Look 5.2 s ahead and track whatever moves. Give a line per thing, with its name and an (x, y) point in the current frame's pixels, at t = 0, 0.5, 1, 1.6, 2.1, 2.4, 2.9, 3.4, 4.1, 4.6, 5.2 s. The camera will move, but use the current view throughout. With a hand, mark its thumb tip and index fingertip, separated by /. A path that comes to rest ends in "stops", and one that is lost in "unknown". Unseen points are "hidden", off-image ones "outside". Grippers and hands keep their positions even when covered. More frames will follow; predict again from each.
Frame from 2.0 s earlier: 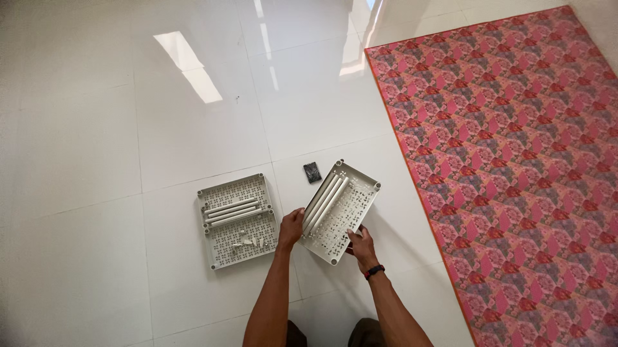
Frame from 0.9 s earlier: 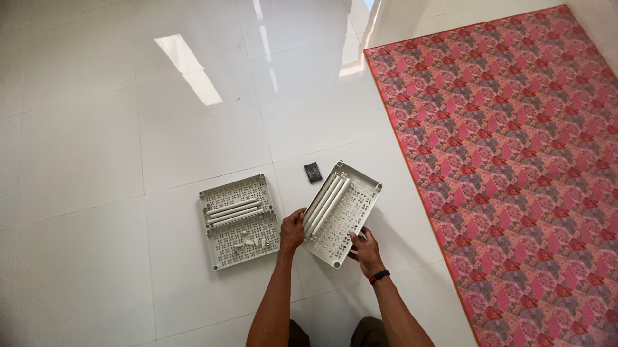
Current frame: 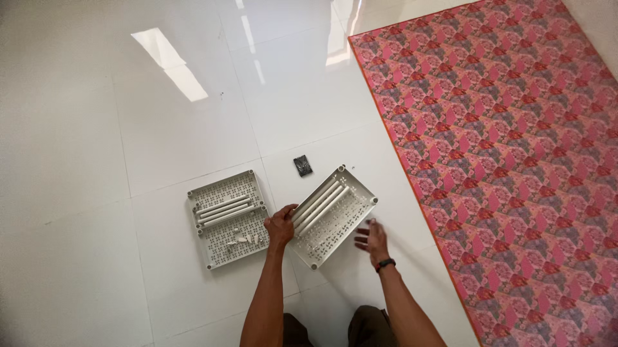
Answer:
grey perforated tray with loose tubes: (327, 217) (330, 229) (334, 241) (332, 245) (332, 255) (333, 256) (323, 243) (316, 240) (322, 261) (319, 247) (312, 227)
left hand: (289, 212)/(297, 208) (290, 225)/(298, 216) (299, 232)/(301, 241) (299, 234)/(294, 242) (298, 247)/(297, 258) (299, 250)/(298, 260) (290, 228)/(286, 236) (288, 219)/(283, 226) (286, 252)/(285, 260) (285, 232)/(281, 242) (290, 204)/(280, 211)
right hand: (370, 220)/(365, 222) (375, 223)/(372, 211) (376, 223)/(374, 216) (375, 228)/(373, 221) (375, 229)/(373, 221) (375, 230)/(371, 222) (361, 227)/(360, 223) (353, 233)/(354, 235) (362, 227)/(361, 235) (350, 232)/(352, 235) (350, 230)/(351, 233)

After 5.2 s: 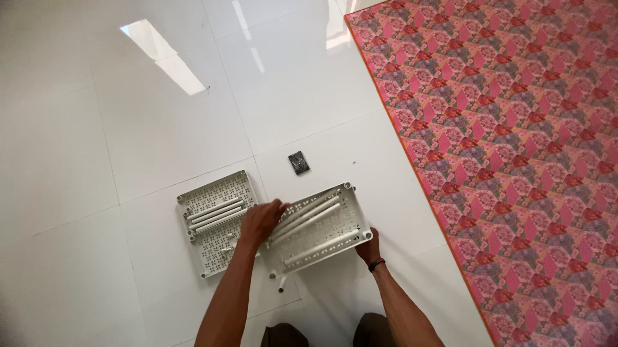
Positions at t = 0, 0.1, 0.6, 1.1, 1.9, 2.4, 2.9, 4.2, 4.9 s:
grey perforated tray with loose tubes: (312, 230) (312, 236) (323, 267) (316, 266) (311, 240) (273, 233) (236, 240) (232, 238) (227, 234)
left hand: (287, 207)/(277, 214) (284, 216)/(276, 222) (283, 260)/(283, 270) (275, 265)/(279, 274) (273, 250)/(279, 262) (241, 253)/(255, 260) (214, 267)/(231, 271) (214, 288)/(229, 286) (244, 277)/(243, 277)
right hand: (353, 230)/(354, 233) (354, 229)/(356, 234) (366, 224)/(363, 234) (361, 229)/(369, 236) (348, 242)/(350, 231) (306, 263)/(313, 243) (274, 265)/(276, 248) (267, 260)/(269, 251) (258, 261)/(264, 250)

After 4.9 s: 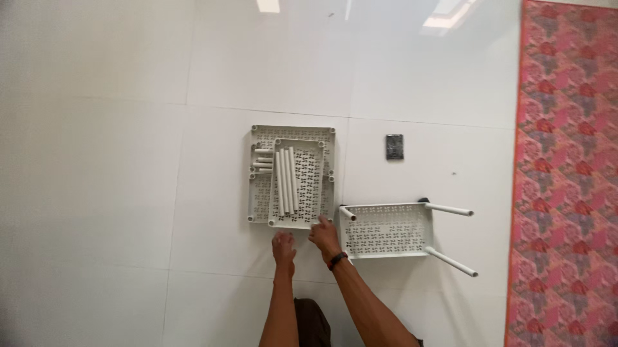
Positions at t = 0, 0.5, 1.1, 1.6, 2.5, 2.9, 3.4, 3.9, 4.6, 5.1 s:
grey wheeled tray with four posts: (385, 230) (387, 232) (390, 226) (397, 223) (471, 242) (509, 262) (558, 301) (571, 322) outside outside
left hand: (289, 232)/(284, 229) (350, 236)/(342, 225) (354, 237)/(347, 227) (354, 234)/(346, 220) (393, 251)/(386, 232) (420, 282)/(422, 256) (444, 310)/(451, 306) (442, 306)/(447, 307) (439, 298)/(435, 305) (441, 301)/(436, 314)
right hand: (312, 224)/(318, 214) (395, 250)/(393, 245) (395, 271)/(392, 265) (402, 273)/(398, 265) (469, 278)/(462, 271) (498, 286)/(488, 280) (546, 328)/(531, 312) outside outside outside

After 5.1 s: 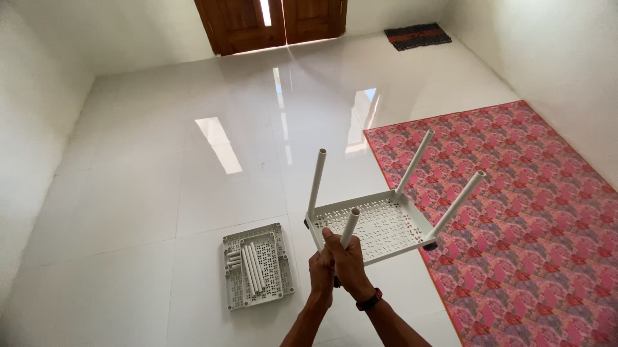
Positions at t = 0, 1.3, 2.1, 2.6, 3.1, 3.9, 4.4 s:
grey wheeled tray with four posts: (370, 228) (366, 231) (368, 222) (382, 218) (402, 225) (452, 220) (485, 253)
left hand: (328, 246)/(334, 260) (329, 250)/(334, 264) (329, 240)/(339, 247) (341, 243)/(350, 243) (343, 270)/(354, 273) (316, 274)/(332, 296) (326, 296)/(347, 301)
right hand: (329, 231)/(334, 260) (328, 238)/(337, 259) (328, 228)/(334, 248) (336, 242)/(345, 258) (360, 269)/(368, 295) (329, 305)/outside (407, 328)/outside

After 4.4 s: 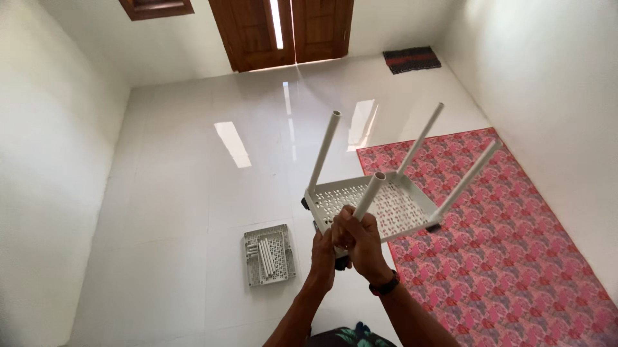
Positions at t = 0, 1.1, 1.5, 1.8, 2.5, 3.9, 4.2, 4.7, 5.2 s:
left hand: (331, 228)/(338, 233) (327, 235)/(333, 245) (331, 233)/(340, 239) (330, 230)/(344, 239) (332, 227)/(343, 234) (332, 229)/(344, 233) (328, 236)/(344, 240) (332, 233)/(343, 241) (333, 230)/(345, 235)
right hand: (344, 212)/(351, 233) (316, 239)/(333, 259) (324, 231)/(334, 255) (326, 232)/(339, 251) (327, 223)/(335, 236) (332, 227)/(337, 244) (330, 233)/(334, 249) (333, 233)/(336, 249) (331, 229)/(344, 245)

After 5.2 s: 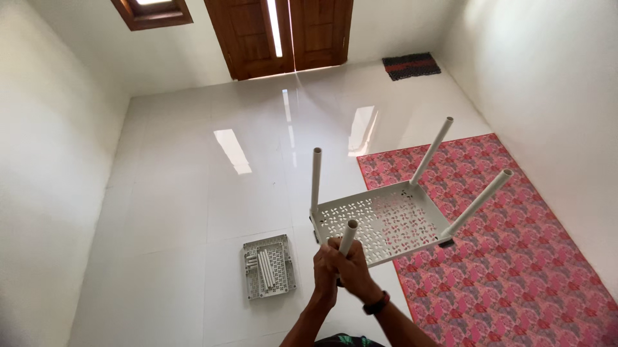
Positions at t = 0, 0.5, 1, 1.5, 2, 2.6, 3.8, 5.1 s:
right hand: (326, 246)/(339, 263) (322, 243)/(331, 263) (325, 245)/(332, 259) (329, 249)/(328, 257) (328, 248)/(326, 251) (319, 258)/(325, 267) (316, 255)/(327, 268) (315, 251)/(318, 263)

